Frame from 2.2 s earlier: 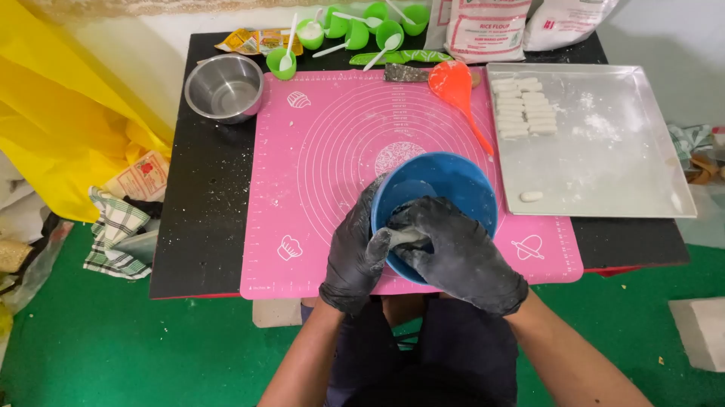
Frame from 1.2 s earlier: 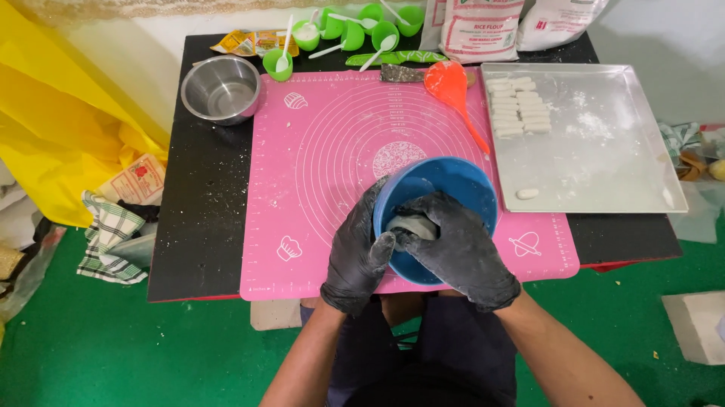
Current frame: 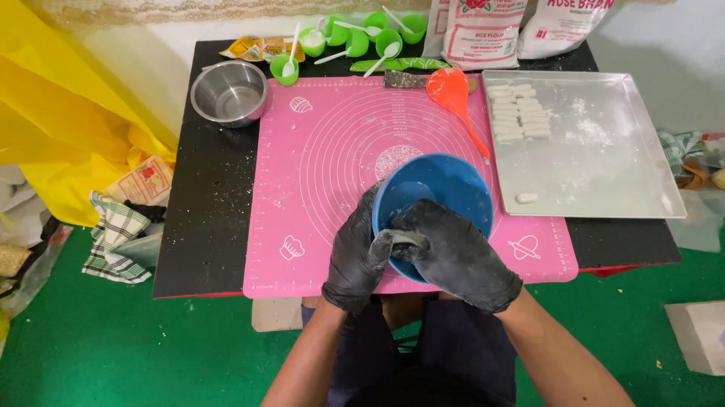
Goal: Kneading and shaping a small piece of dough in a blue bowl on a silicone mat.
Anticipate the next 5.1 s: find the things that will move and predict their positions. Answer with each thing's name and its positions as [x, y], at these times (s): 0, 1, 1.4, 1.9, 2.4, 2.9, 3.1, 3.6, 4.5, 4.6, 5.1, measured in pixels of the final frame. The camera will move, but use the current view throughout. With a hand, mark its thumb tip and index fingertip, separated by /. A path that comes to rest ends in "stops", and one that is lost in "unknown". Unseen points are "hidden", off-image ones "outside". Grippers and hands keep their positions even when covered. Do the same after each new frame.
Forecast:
white dough lump: [403, 239] [405, 229] [404, 230] [400, 221] [414, 223] [407, 238] [400, 237] [405, 235] [407, 237] [406, 238] [400, 239]
right hand: [393, 242]/[394, 220] [396, 242]/[399, 207] [392, 240]/[388, 215] [390, 228]/[390, 200] [397, 224]/[406, 202] [411, 241]/[409, 216] [410, 243]/[406, 217] [393, 237]/[398, 200] [416, 252]/[410, 217] [421, 252]/[410, 221] [392, 234]/[392, 208]

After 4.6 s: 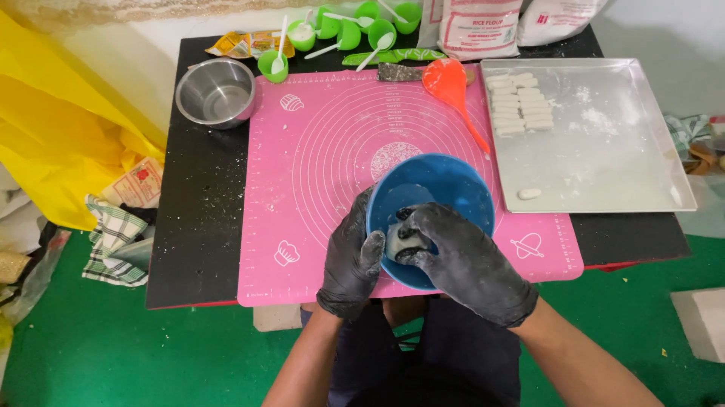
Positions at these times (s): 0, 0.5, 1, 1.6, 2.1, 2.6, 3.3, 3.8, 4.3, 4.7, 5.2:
white dough lump: [402, 240] [396, 240] [393, 236] [400, 256] [400, 258] [401, 251] [403, 250] [396, 257] stops
right hand: [418, 254]/[406, 222] [388, 236]/[387, 209] [384, 240]/[389, 220] [394, 254]/[402, 221] [407, 256]/[412, 231] [395, 261]/[396, 238] [390, 250]/[393, 211] [401, 271]/[398, 244] [412, 243]/[406, 229] [425, 246]/[419, 229] [407, 253]/[400, 233]

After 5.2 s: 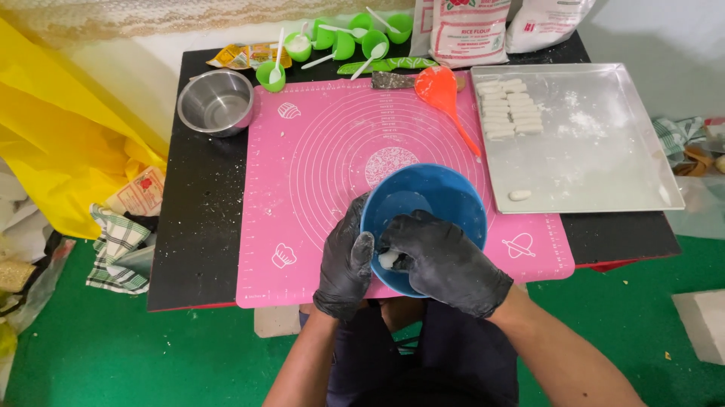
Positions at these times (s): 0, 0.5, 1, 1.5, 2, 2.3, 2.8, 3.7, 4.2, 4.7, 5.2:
white dough lump: [390, 259] [388, 259] [394, 259] [402, 259] stops
left hand: [372, 228]/[376, 188] [373, 227]/[370, 188] [371, 228]/[372, 188] [374, 229]/[379, 189] [374, 228]/[380, 190] [373, 230]/[379, 191] [377, 232]/[380, 192] [379, 237]/[380, 189] [378, 238]/[379, 189] [381, 236]/[381, 188] [385, 242]/[379, 195]
right hand: [400, 251]/[393, 231] [400, 253]/[393, 229] [395, 248]/[388, 220] [408, 253]/[397, 233] [411, 241]/[396, 227] [410, 243]/[395, 226] [411, 253]/[387, 241] [433, 249]/[415, 228] [425, 237]/[406, 221] [421, 248]/[405, 229] [405, 248]/[391, 241]

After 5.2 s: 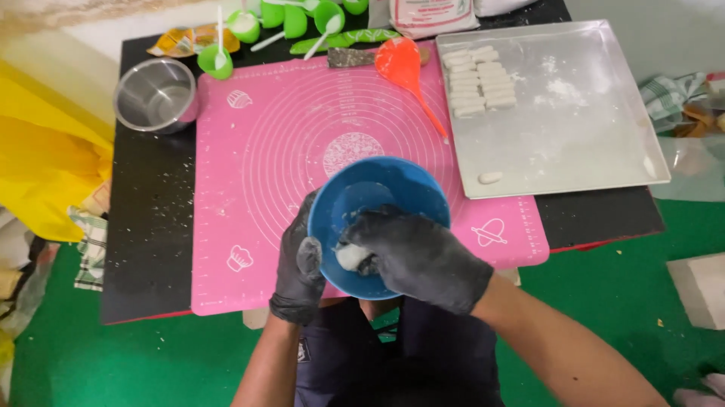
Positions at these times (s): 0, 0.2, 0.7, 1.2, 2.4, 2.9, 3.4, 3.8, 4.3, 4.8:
blue plastic bowl: [378, 227] [373, 225] [395, 243] [395, 219] [379, 220] [378, 221] [374, 217] [375, 216] [376, 223] [372, 223]
white dough lump: [353, 256] [344, 255] [351, 248] [345, 227] [381, 235] [364, 244] [373, 232] [362, 219] [348, 231] [349, 244]
left hand: [327, 241]/[328, 186] [319, 233]/[318, 195] [351, 258]/[343, 187] [359, 240]/[339, 178] [331, 234]/[313, 179] [331, 239]/[316, 179] [325, 235]/[311, 177] [340, 236]/[314, 180] [325, 226]/[321, 176] [328, 231]/[321, 173]
right hand: [353, 244]/[340, 237] [346, 247]/[338, 240] [353, 249]/[358, 240] [341, 241]/[346, 222] [372, 250]/[362, 216] [378, 255]/[362, 228] [400, 238]/[371, 212] [382, 240]/[372, 210] [345, 251]/[329, 211] [334, 266]/[333, 233]

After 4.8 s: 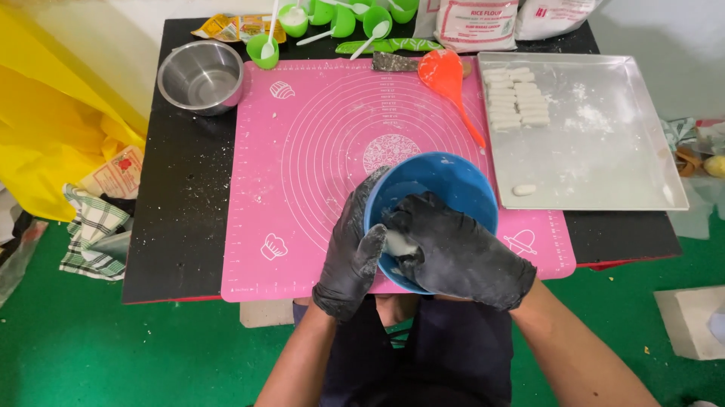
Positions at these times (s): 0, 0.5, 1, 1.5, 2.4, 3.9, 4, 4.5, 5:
blue plastic bowl: [431, 222] [433, 212] [434, 212] [434, 209] [435, 210] [435, 210] [436, 210] [432, 198] [439, 205]
white dough lump: [399, 242] [421, 201] [407, 238] [394, 234] [401, 224] [411, 228] [409, 235] stops
left hand: [390, 225]/[380, 170] [389, 213]/[379, 165] [388, 217]/[382, 163] [384, 211]/[377, 163] [391, 217]/[375, 162] [394, 225]/[380, 164] [394, 223]/[380, 161] [395, 215]/[379, 164] [386, 210]/[381, 159]
right hand: [382, 262]/[384, 229] [409, 214]/[422, 177] [415, 224]/[408, 195] [399, 233]/[386, 217] [422, 241]/[412, 219] [423, 237]/[415, 194] [408, 242]/[400, 204] [387, 237]/[388, 222] [413, 245]/[398, 224]

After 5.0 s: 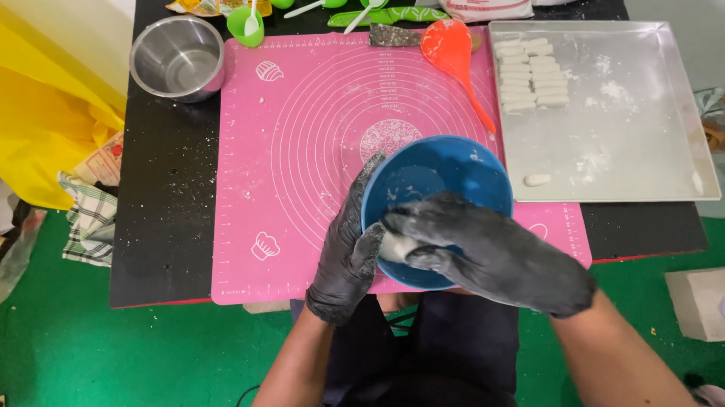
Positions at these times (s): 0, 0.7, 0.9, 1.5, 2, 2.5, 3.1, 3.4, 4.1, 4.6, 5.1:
white dough lump: [399, 245] [388, 251] [384, 251] [396, 207] [401, 245] [424, 257] [411, 238] [405, 229] [398, 217] [404, 198] [415, 239]
left hand: [378, 220]/[373, 159] [384, 216]/[380, 161] [382, 215]/[379, 161] [381, 220]/[376, 164] [380, 222]/[376, 166] [378, 219]/[372, 160] [378, 223]/[373, 170] [382, 223]/[374, 167] [389, 220]/[369, 158] [384, 225]/[369, 166] [384, 233]/[368, 170]
right hand: [407, 258]/[392, 232] [393, 244]/[379, 215] [384, 240]/[375, 207] [387, 225]/[389, 178] [392, 269]/[379, 234] [427, 257]/[410, 231] [423, 244]/[387, 223] [428, 228]/[394, 213] [381, 231]/[379, 196] [398, 220]/[404, 172] [434, 249]/[409, 217]

